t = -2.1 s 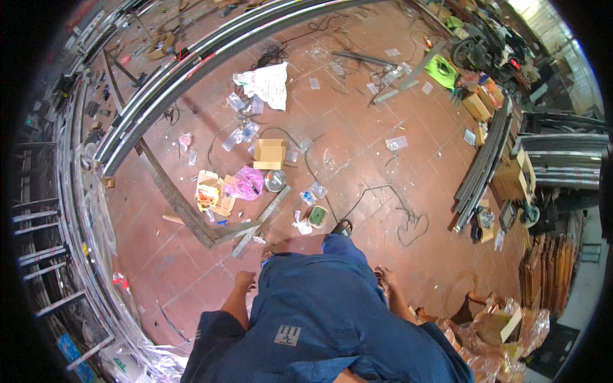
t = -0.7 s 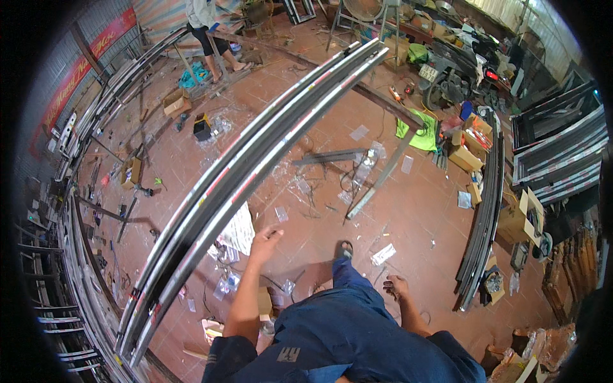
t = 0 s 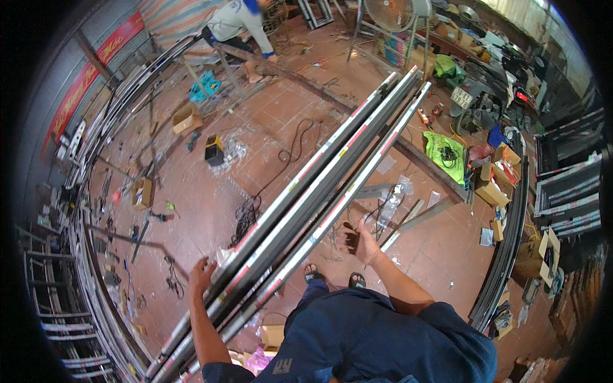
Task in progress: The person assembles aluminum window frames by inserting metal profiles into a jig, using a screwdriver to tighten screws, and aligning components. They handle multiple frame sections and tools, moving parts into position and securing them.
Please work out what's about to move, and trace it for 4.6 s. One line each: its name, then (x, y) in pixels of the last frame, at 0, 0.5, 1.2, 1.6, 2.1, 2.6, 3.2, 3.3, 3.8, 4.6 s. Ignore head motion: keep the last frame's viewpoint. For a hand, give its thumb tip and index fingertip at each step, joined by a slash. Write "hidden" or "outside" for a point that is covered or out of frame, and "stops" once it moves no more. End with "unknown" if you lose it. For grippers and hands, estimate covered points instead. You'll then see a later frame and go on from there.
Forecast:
long dark aluminum profile with white tape: (314, 241) (337, 223) (213, 173) stops
long dark aluminum profile with white tape: (292, 220) (313, 204) (207, 176) stops
long dark aluminum profile with black hinges: (278, 204) (297, 190) (288, 259) (200, 170) stops
left hand: (215, 262)/(208, 257) (252, 236)/(265, 245) (292, 214)/(308, 223) (250, 207)/(256, 202) (377, 255)/(375, 247) (377, 266)/(370, 271) (522, 205)/(516, 206) (513, 211)/(508, 210) (515, 243)/(508, 239) (502, 229)/(495, 229)
right hand: (362, 221)/(344, 227) (354, 207)/(328, 209) (356, 195)/(338, 195) (361, 251)/(359, 254) (420, 339)/(414, 341) (454, 329)/(446, 331) (499, 309)/(494, 309) (500, 303)/(496, 303) (512, 287)/(508, 285) (533, 258)/(528, 262)

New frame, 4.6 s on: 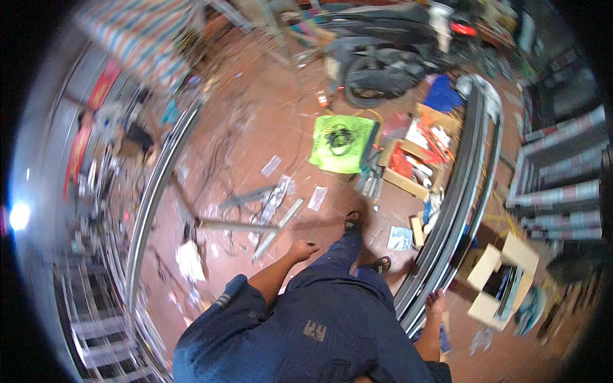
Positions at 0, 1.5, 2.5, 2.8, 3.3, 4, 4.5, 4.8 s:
left hand: (319, 249)/(315, 246) (285, 322)/(292, 324) (283, 379)/(287, 376) (170, 363)/(174, 361) outside outside outside outside
right hand: (441, 289)/(434, 291) (325, 226)/(329, 230) (234, 314)/(240, 311) (163, 354)/(164, 351) outside (188, 382)/(190, 379) (200, 381)/(204, 380) (178, 380)/(181, 380)

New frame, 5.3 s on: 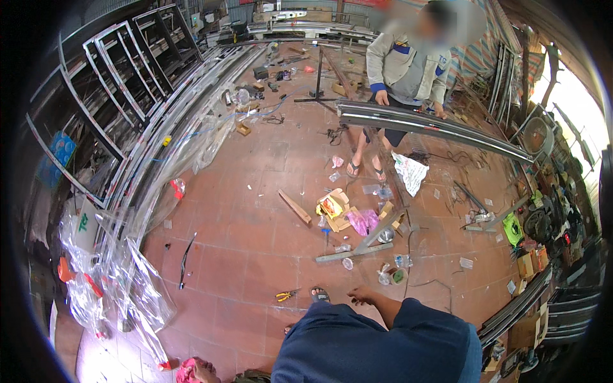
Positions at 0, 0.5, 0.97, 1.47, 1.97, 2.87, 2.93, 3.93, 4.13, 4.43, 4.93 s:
left hand: (192, 358)/(194, 354) (271, 332)/(270, 332) (247, 336)/(250, 344) (267, 324)/(267, 328) (259, 312)/(261, 315) (234, 202)/(232, 206) (235, 188)/(231, 193) (280, 141)/(278, 147) (288, 145)/(286, 151) (281, 155)/(277, 159) (286, 145)/(283, 150)
right hand: (346, 294)/(349, 298) (346, 279)/(346, 282) (347, 279)/(347, 282) (349, 277)/(349, 281) (359, 263)/(358, 267) (382, 163)/(391, 171) (383, 163)/(392, 172) (371, 138)/(381, 150) (370, 139)/(379, 148) (372, 144)/(380, 150) (372, 144)/(380, 150)

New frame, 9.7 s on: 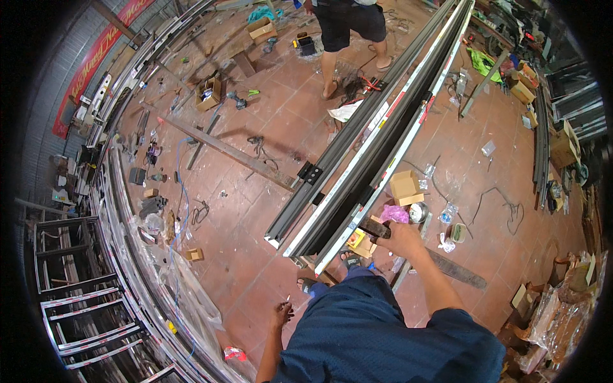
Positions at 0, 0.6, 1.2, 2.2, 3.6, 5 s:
left hand: (290, 302)/(290, 303) (292, 302)/(292, 303) (291, 300)/(291, 302) (293, 299)/(293, 300) (288, 306)/(290, 307) (274, 300)/(273, 288)
right hand: (379, 242)/(393, 231) (373, 242)/(391, 230) (373, 242)/(390, 230) (374, 243)/(391, 232) (380, 172)/(393, 171) (395, 140)/(383, 146)

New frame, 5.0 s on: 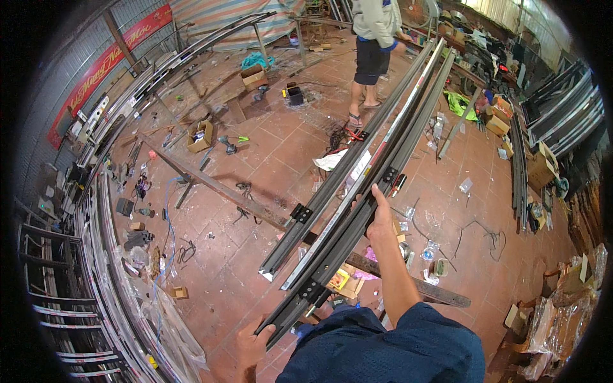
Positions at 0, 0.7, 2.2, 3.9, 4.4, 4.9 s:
long dark aluminum profile with white tape: (391, 174) (368, 149) (358, 143) (349, 135) stops
left hand: (271, 325)/(269, 315) (267, 306)/(264, 299) (258, 282)/(256, 276) (265, 238)/(268, 240) (246, 326)/(248, 331) (251, 349)/(253, 354)
right hand: (376, 183)/(366, 189) (358, 150)/(349, 159) (348, 140)/(340, 148) (391, 257)/(397, 260) (380, 270)/(396, 257) (349, 346)/(351, 343)

